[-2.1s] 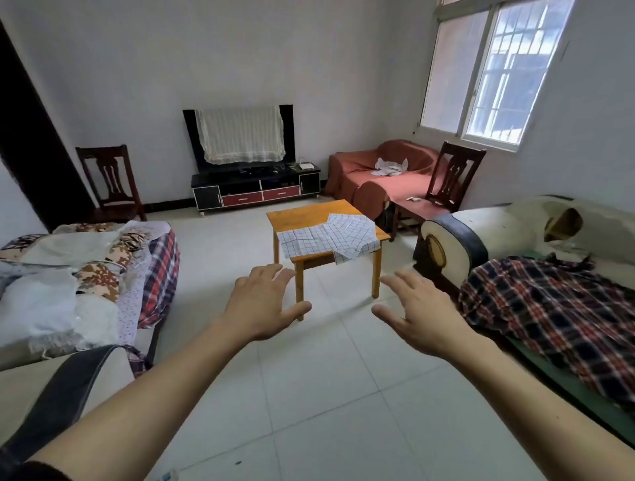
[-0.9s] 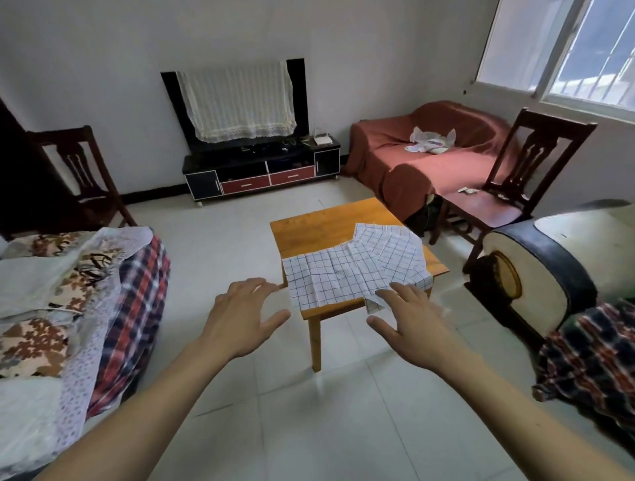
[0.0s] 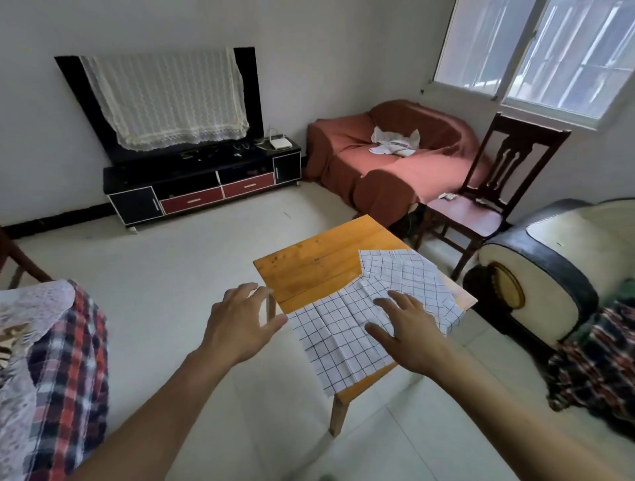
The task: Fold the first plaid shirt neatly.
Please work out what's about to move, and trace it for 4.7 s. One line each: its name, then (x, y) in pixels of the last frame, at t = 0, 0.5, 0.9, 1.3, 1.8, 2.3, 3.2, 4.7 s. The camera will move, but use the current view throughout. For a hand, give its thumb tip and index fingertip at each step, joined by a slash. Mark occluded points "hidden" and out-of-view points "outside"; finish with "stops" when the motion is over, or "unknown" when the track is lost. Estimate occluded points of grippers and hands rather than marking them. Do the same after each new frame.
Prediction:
white grid-patterned cloth: (345, 332) (345, 332) (345, 332) (345, 332) (345, 332) (359, 330) (359, 309) (379, 317)
left hand: (286, 313)/(272, 289) (292, 243)/(288, 232) (311, 237)/(314, 223) (306, 264)/(313, 255) (304, 321)/(315, 311) (291, 333)/(306, 329) (316, 295)/(315, 294) (383, 279)/(385, 278)
right hand: (366, 323)/(375, 298) (338, 254)/(351, 245) (347, 257)/(364, 251) (329, 292)/(347, 290) (318, 342)/(337, 339) (313, 378)/(324, 361) (347, 347)/(347, 343) (419, 321)/(420, 320)

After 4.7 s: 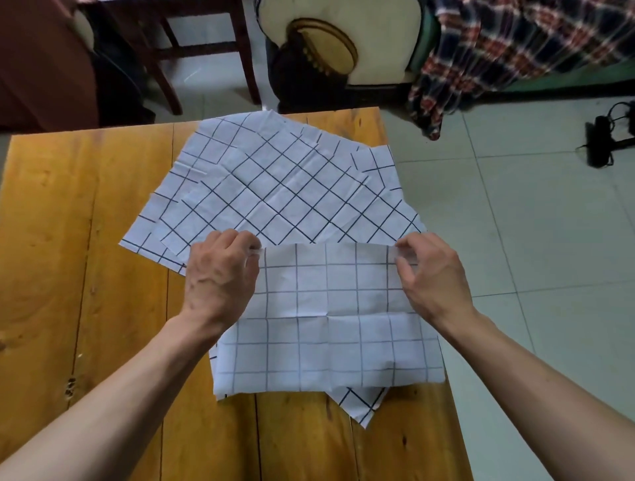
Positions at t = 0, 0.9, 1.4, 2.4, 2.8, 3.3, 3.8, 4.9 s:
left hand: (253, 255)/(253, 248) (308, 371)/(303, 343) (316, 395)/(309, 358) (307, 388)/(302, 370) (321, 369)/(313, 324) (282, 373)/(264, 326) (311, 349)/(313, 306) (274, 388)/(305, 355)
right hand: (400, 257)/(397, 252) (357, 388)/(354, 362) (399, 390)/(384, 360) (394, 404)/(404, 365) (343, 371)/(348, 322) (386, 372)/(394, 323) (325, 358)/(324, 315) (332, 382)/(336, 331)

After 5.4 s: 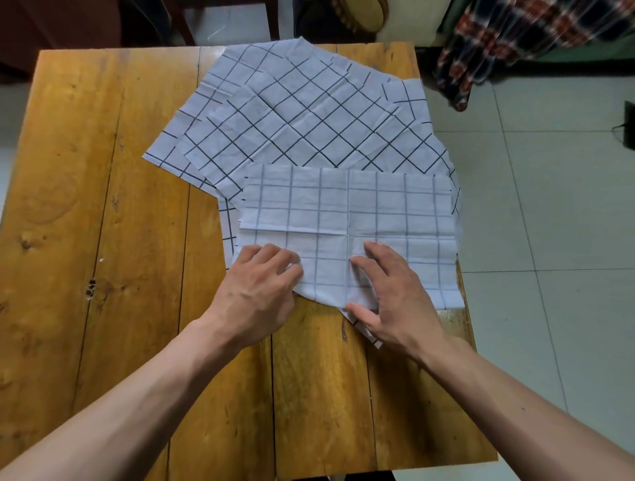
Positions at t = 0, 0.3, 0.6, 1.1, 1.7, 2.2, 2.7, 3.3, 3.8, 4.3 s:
white grid-patterned cloth: (347, 237) (349, 242) (354, 247) (362, 254) (324, 270) (350, 283) (353, 283) (353, 274) (354, 238) (355, 226)
left hand: (281, 296)/(287, 285) (295, 294)/(297, 289) (317, 321)/(309, 289) (288, 307)/(286, 309) (310, 349)/(303, 349) (298, 376)/(316, 365) (284, 347)/(291, 335) (290, 296)/(287, 275) (284, 240)/(283, 249) (290, 221)/(280, 243)
right hand: (345, 306)/(354, 257) (332, 317)/(326, 283) (358, 304)/(346, 293) (385, 308)/(381, 304) (374, 312)/(368, 293) (408, 336)/(401, 304) (413, 316)/(406, 293) (418, 291)/(410, 285) (424, 243)/(427, 270) (424, 240)/(427, 267)

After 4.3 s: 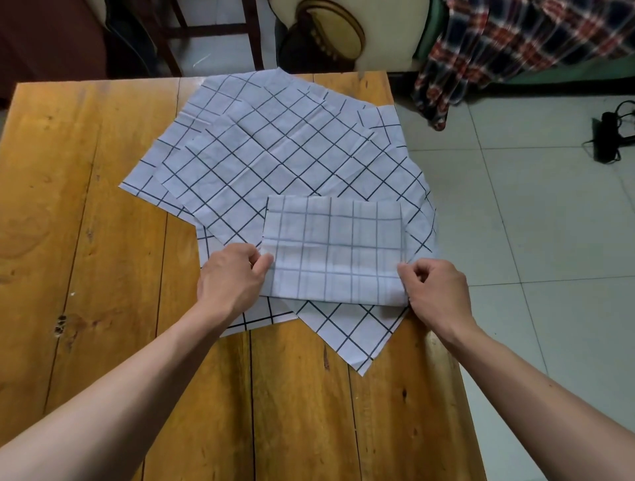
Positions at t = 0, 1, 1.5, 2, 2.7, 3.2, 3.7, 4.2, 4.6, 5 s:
left hand: (269, 248)/(260, 270) (315, 283)/(311, 263) (332, 300)/(324, 275) (297, 294)/(302, 259) (322, 287)/(329, 248) (344, 277)/(336, 231) (318, 304)/(322, 257) (292, 303)/(322, 268) (268, 290)/(279, 279) (308, 312)/(308, 305)
right hand: (403, 262)/(407, 289) (361, 291)/(358, 264) (354, 296)/(358, 253) (366, 287)/(382, 243) (364, 289)/(387, 232) (362, 298)/(396, 209) (358, 298)/(353, 254) (353, 305)/(349, 255) (350, 305)/(350, 254) (331, 305)/(328, 300)

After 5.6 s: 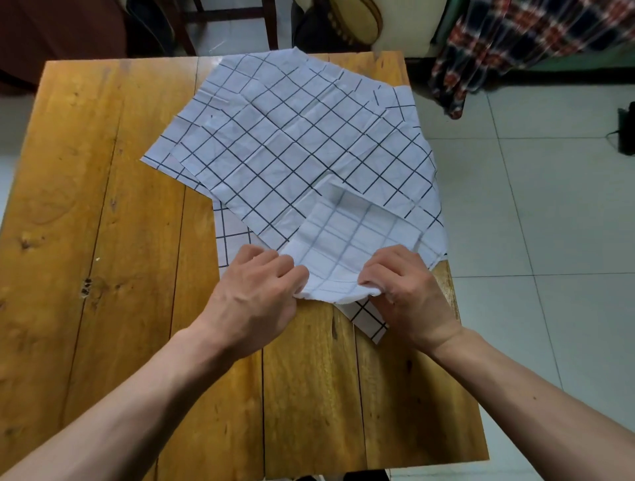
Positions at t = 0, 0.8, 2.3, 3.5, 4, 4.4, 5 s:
white grid-patterned cloth: (347, 246) (348, 264) (347, 237) stops
left hand: (279, 293)/(287, 294) (300, 315)/(307, 299) (306, 243)/(294, 238) (312, 247)/(316, 201) (341, 263)/(334, 230) (322, 263)/(319, 228) (317, 275)/(322, 246)
right hand: (369, 277)/(369, 281) (400, 272)/(396, 279) (399, 246)/(405, 249) (372, 252)/(378, 202) (362, 259)/(379, 200) (385, 260)/(391, 212) (385, 277)/(382, 230)

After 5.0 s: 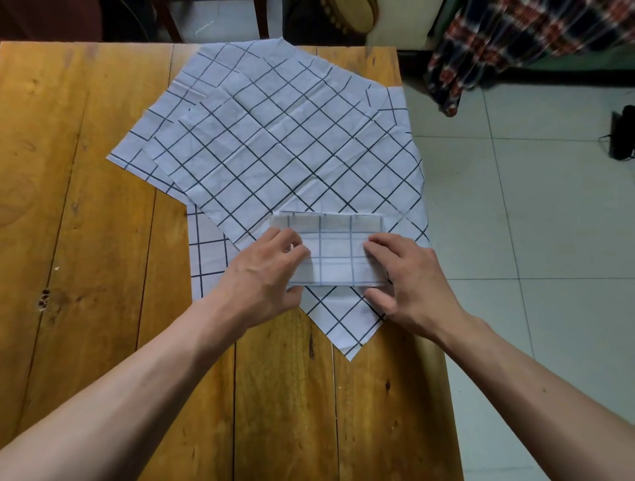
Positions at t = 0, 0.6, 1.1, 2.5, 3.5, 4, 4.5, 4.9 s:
white grid-patterned cloth: (329, 249) (334, 246) (284, 235) hidden hidden hidden hidden hidden
left hand: (296, 290)/(302, 258) (296, 251)/(294, 252) (181, 213)/(179, 212) unknown
right hand: (366, 294)/(366, 244) (373, 270)/(364, 258) (377, 221)/(371, 228) unknown

